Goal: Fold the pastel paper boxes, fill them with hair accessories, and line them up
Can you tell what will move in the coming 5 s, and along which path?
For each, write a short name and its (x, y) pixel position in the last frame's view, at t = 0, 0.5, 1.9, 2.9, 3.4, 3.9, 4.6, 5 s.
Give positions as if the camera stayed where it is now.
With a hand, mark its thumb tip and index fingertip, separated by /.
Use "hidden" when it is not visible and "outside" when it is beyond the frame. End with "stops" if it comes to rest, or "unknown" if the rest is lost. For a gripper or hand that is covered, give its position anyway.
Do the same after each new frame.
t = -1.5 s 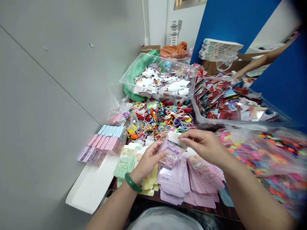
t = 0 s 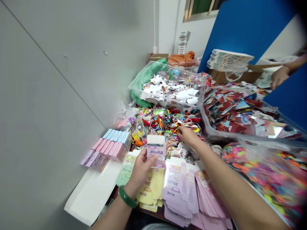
purple paper box: (156, 153) (175, 161) (191, 176) (189, 178) (102, 165) (91, 166) (101, 164) (101, 164)
purple paper box: (175, 183) (175, 183) (175, 183) (175, 183) (175, 183) (175, 183) (179, 185) (186, 183)
small orange hair accessory: (177, 131) (177, 155) hidden hidden hidden hidden hidden hidden
left hand: (158, 154)/(157, 149) (177, 164)/(173, 153) (187, 179)/(187, 173) (190, 183)/(192, 181) (100, 168)/(99, 162) (101, 167)/(97, 162) (184, 200)/(178, 180) (176, 175)/(169, 162)
right hand: (177, 133)/(177, 132) (183, 157)/(177, 154) (198, 181)/(195, 176) (206, 186)/(195, 180) unknown

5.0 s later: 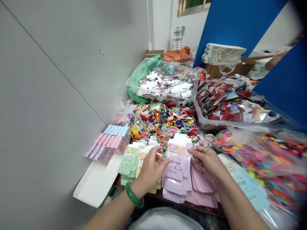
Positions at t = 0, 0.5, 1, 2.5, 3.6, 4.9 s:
purple paper box: (176, 160) (181, 161) (181, 171) (182, 171) (179, 148) (176, 148)
dark red card: hidden hidden hidden hidden (250, 109) (174, 148)
left hand: (171, 158)/(164, 148) (190, 166)/(190, 156) (183, 161)/(172, 148) (181, 155)/(184, 158) (173, 150)/(170, 143) (168, 154)/(168, 146)
right hand: (186, 149)/(192, 156) (194, 153)/(193, 141) (186, 158)/(184, 153) (185, 151)/(181, 147) (249, 104)/(256, 110) (186, 140)/(185, 140)

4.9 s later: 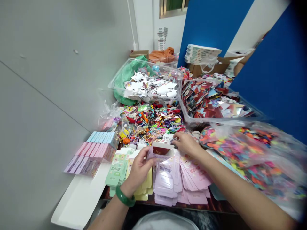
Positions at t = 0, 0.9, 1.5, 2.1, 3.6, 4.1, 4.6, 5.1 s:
purple paper box: (161, 153) (151, 151) (154, 151) (164, 154) (159, 155) (163, 157) (163, 155) (161, 155)
dark red card: (161, 151) (151, 145) (154, 145) (164, 151) (160, 150) (162, 149) (163, 147) (163, 146)
cartoon sticker: (169, 139) (173, 132) (175, 128) (180, 138) (166, 169) (168, 152) hidden hidden
left hand: (156, 158)/(156, 150) (149, 153)/(147, 146) (152, 154)/(151, 147) (161, 160)/(158, 150) (154, 155)/(154, 146) (161, 160)/(159, 149) (160, 155)/(159, 146) (159, 153)/(157, 146)
right hand: (174, 141)/(173, 140) (174, 130)/(174, 130) (177, 124)/(180, 128) (183, 145)/(179, 145) (177, 164)/(173, 169) (175, 153)/(170, 152) (173, 151)/(170, 144) (231, 136)/(240, 140)

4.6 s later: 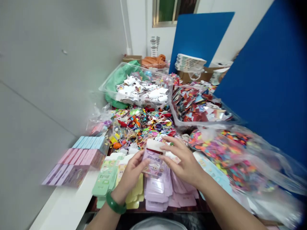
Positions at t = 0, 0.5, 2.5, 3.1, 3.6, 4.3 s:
purple paper box: (154, 159) (153, 159) (160, 165) (157, 165) (152, 165) (156, 169)
dark red card: (155, 151) (155, 150) (164, 155) hidden hidden hidden
teal hair clip: hidden hidden (206, 128) (158, 152) hidden hidden
left hand: (151, 159)/(151, 150) (151, 157)/(149, 150) (158, 161)/(157, 154) (154, 162)/(154, 154) (152, 162)/(152, 156) (153, 170)/(154, 160)
right hand: (164, 155)/(161, 148) (217, 139)/(224, 142) (209, 131)/(208, 131) (162, 152)/(158, 155) (151, 156)/(151, 160) unknown

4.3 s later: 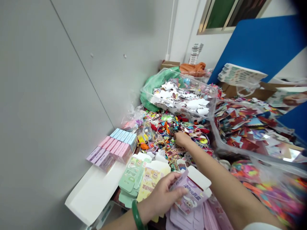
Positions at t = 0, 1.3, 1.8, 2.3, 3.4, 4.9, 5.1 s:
purple paper box: (190, 191) hidden hidden hidden (182, 194) (187, 171) (190, 174)
hair tie with pink charm: hidden hidden hidden hidden (182, 143) (187, 157) hidden

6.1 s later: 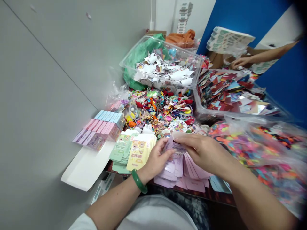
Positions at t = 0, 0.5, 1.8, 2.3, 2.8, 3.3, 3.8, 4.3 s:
purple paper box: (175, 149) (176, 149) (176, 150) (176, 151) (99, 138) (95, 142) stops
purple paper box: (169, 167) (169, 167) (169, 167) (169, 167) (169, 167) (169, 167) (170, 158) (176, 158)
left hand: (176, 150)/(174, 142) (174, 152)/(172, 141) (177, 149)/(176, 149) (172, 158)/(177, 154) (100, 142)/(96, 133) (97, 146)/(96, 143) (167, 163)/(168, 155) (174, 152)/(172, 145)
right hand: (185, 143)/(174, 141) (180, 143)/(179, 145) (181, 149)/(180, 150) (185, 156)/(178, 152) unknown

